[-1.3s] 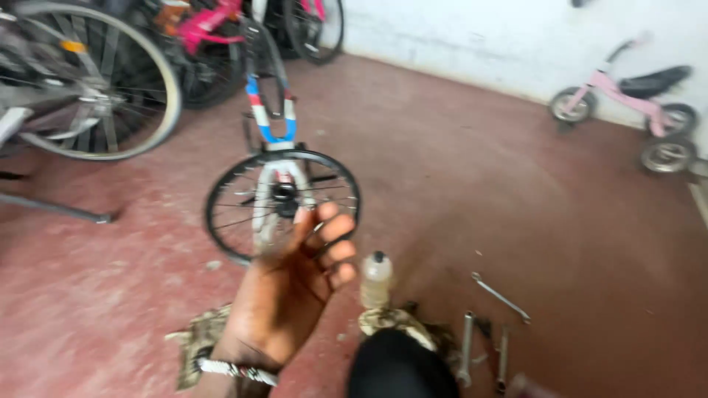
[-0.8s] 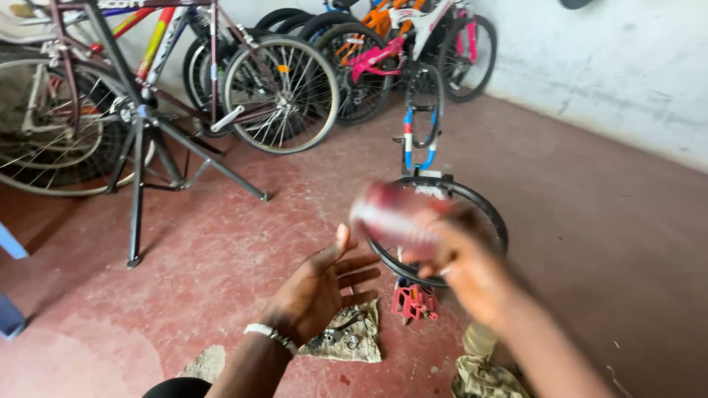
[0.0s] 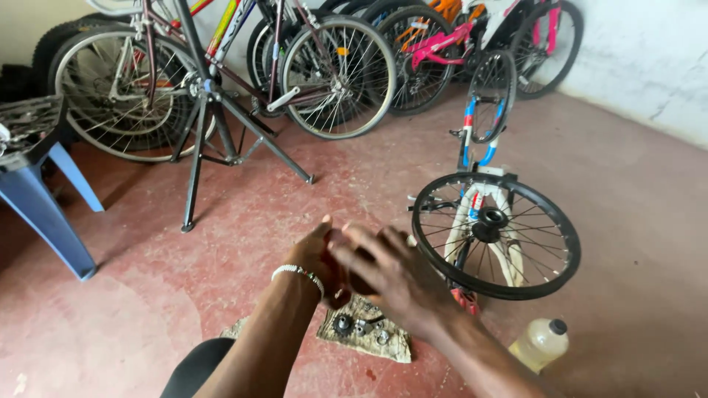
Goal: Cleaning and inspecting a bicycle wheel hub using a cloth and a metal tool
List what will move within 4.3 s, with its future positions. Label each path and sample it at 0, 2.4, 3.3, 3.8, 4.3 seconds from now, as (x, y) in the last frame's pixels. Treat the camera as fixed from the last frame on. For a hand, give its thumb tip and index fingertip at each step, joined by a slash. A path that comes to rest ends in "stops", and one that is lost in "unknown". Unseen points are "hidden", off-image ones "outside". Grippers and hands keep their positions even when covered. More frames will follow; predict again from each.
red grease jar: (347, 265) (386, 370) (386, 370) hidden hidden
metal hub axle: hidden (409, 304) (359, 269) (354, 223) (394, 204)
left hand: (329, 213)/(339, 232) (358, 376)/(368, 396) (373, 282)/(365, 278) (316, 209)/(345, 231) (364, 205)/(383, 215)
right hand: (369, 280)/(330, 244) (409, 331)/(416, 335) (375, 293)/(374, 281) (420, 227)/(428, 248) (478, 234)/(512, 224)

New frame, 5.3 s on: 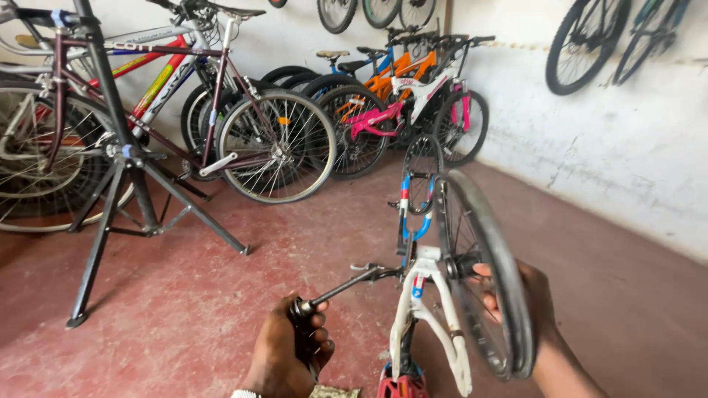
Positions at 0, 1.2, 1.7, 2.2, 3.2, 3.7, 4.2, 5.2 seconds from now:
metal hub axle: (330, 293) (349, 295) (364, 297) (371, 291) (370, 297) (372, 297) (372, 297) (276, 315)
small black spoked wheel: (482, 274) (416, 293) (399, 296) (395, 295) (388, 297) (348, 309) (343, 311) (439, 320)
left hand: (293, 295)/(319, 305) (319, 273)/(333, 305) (331, 274)/(352, 296) (324, 279)/(354, 304) (340, 281)/(361, 308) unknown
right hand: (492, 269)/(477, 271) (414, 301)/(406, 292) (397, 305)/(408, 281) (396, 299)/(396, 291) (397, 309)/(395, 292) (370, 336)/(397, 281) (367, 334)/(396, 275) (437, 326)/(457, 287)

